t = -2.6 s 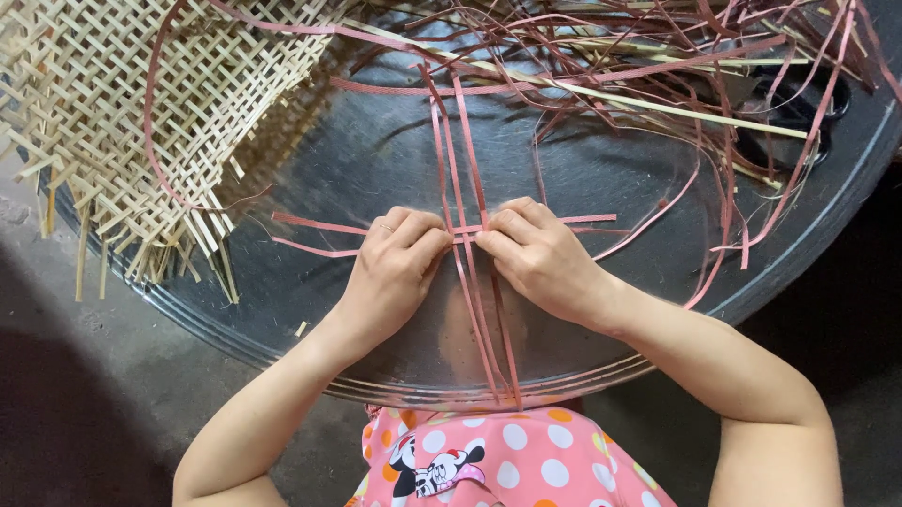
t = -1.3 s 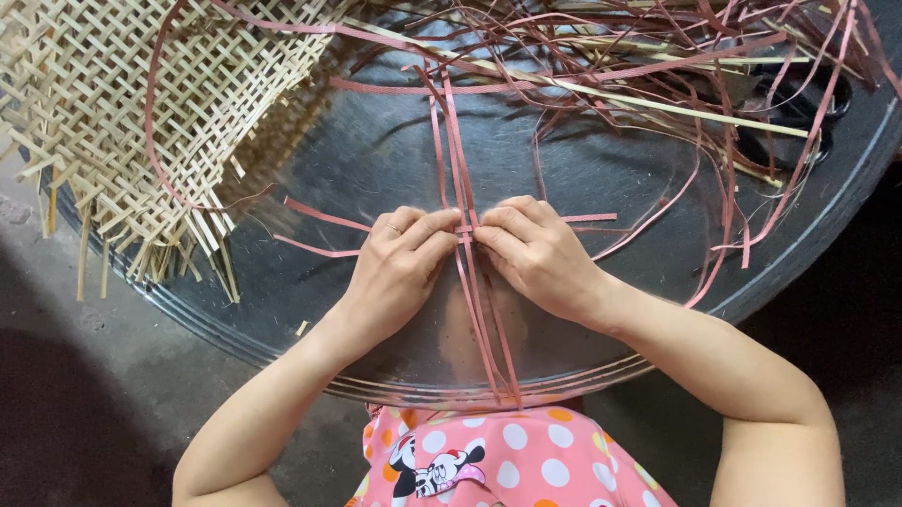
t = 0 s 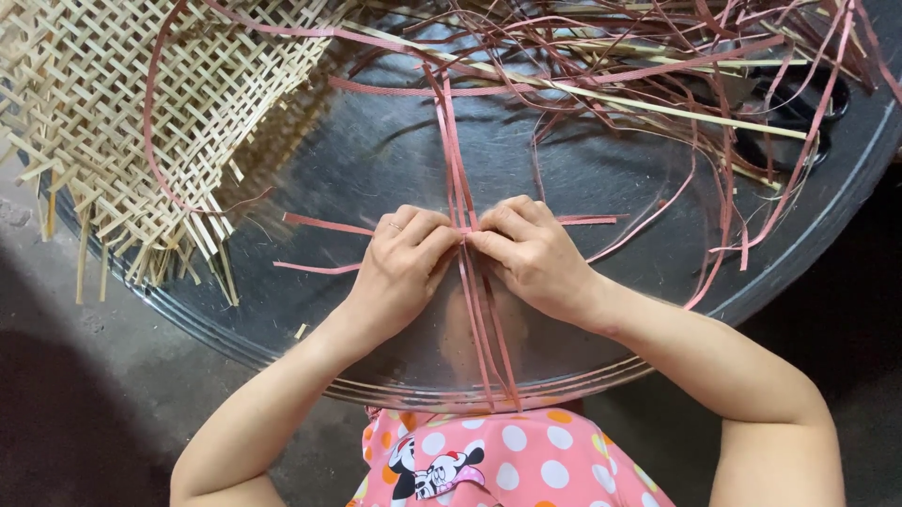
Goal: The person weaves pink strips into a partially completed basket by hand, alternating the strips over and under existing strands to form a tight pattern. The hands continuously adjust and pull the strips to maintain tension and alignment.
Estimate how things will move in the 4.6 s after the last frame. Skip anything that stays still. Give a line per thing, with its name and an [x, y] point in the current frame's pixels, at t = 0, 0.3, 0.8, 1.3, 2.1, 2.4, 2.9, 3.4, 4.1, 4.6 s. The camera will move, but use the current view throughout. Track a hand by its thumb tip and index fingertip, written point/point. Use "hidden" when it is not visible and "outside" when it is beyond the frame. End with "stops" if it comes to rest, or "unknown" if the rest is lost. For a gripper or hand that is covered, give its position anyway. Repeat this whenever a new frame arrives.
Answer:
left hand: [455, 242]/[458, 245] [456, 240]/[464, 237] [463, 246]/[467, 233] [467, 245]/[466, 236] [468, 243]/[470, 238] [466, 244]/[468, 236] [465, 245]/[462, 231] [467, 250]/[458, 234] stops
right hand: [481, 247]/[470, 242] [485, 252]/[474, 243] [470, 255]/[467, 233] [485, 256]/[468, 232] [481, 261]/[465, 234] [479, 265]/[469, 235] [474, 266]/[468, 239] stops

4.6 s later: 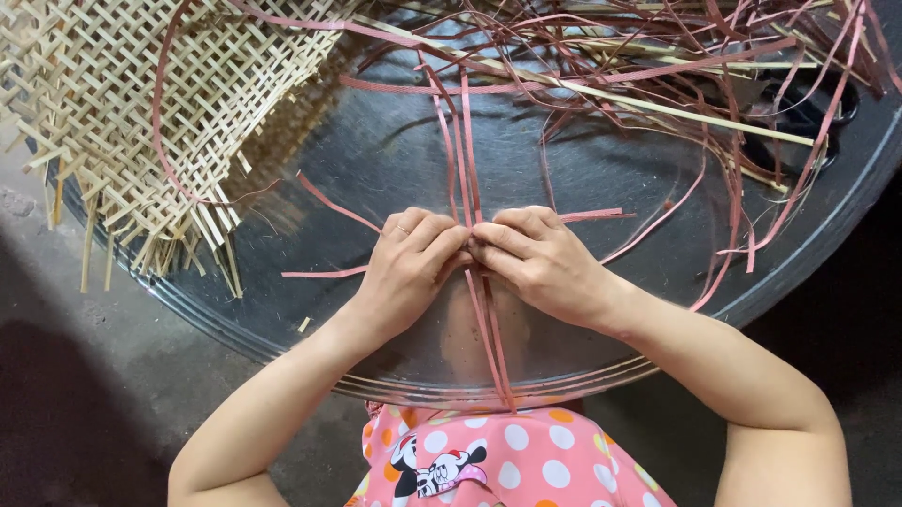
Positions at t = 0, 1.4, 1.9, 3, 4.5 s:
left hand: [472, 251]/[467, 237] [470, 250]/[465, 243] [472, 251]/[464, 244] [450, 329]/[452, 295] [372, 206]/[395, 195]

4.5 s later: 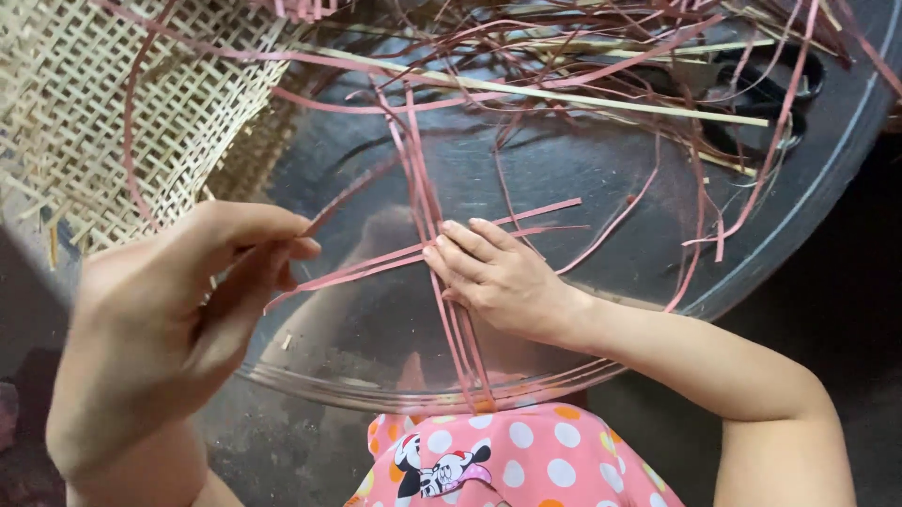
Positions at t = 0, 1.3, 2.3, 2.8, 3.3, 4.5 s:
single pink strip: [317, 223] [381, 97] [416, 110] [408, 109] [428, 164] [433, 225]
left hand: [279, 245]/[300, 233] [382, 107]/[383, 78] [419, 147]/[429, 126] [404, 119]/[409, 124] [420, 176]/[429, 169] [398, 237]/[411, 218]

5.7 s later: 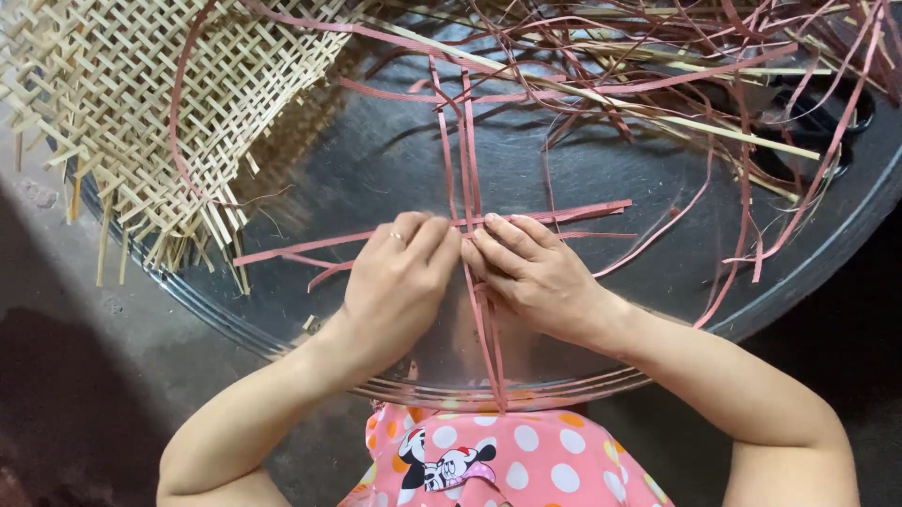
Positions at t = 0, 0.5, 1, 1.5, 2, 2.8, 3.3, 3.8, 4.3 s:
single pink strip: [454, 224] [458, 225] [464, 228] [465, 230] [466, 229] stops
left hand: [444, 247]/[454, 238] [464, 245]/[460, 225] [465, 247]/[464, 225] [465, 247]/[467, 227] [466, 246]/[466, 241] [459, 248]/[464, 239] [459, 248]/[466, 234] [462, 245]/[468, 234] [465, 240]/[469, 228]
right hand: [473, 280]/[464, 247] [470, 282]/[459, 246] [472, 284]/[457, 244] [471, 284]/[457, 247] [477, 278]/[464, 242] [490, 247]/[479, 230] [483, 256]/[478, 243] [479, 251]/[474, 244] [486, 257]/[469, 243]

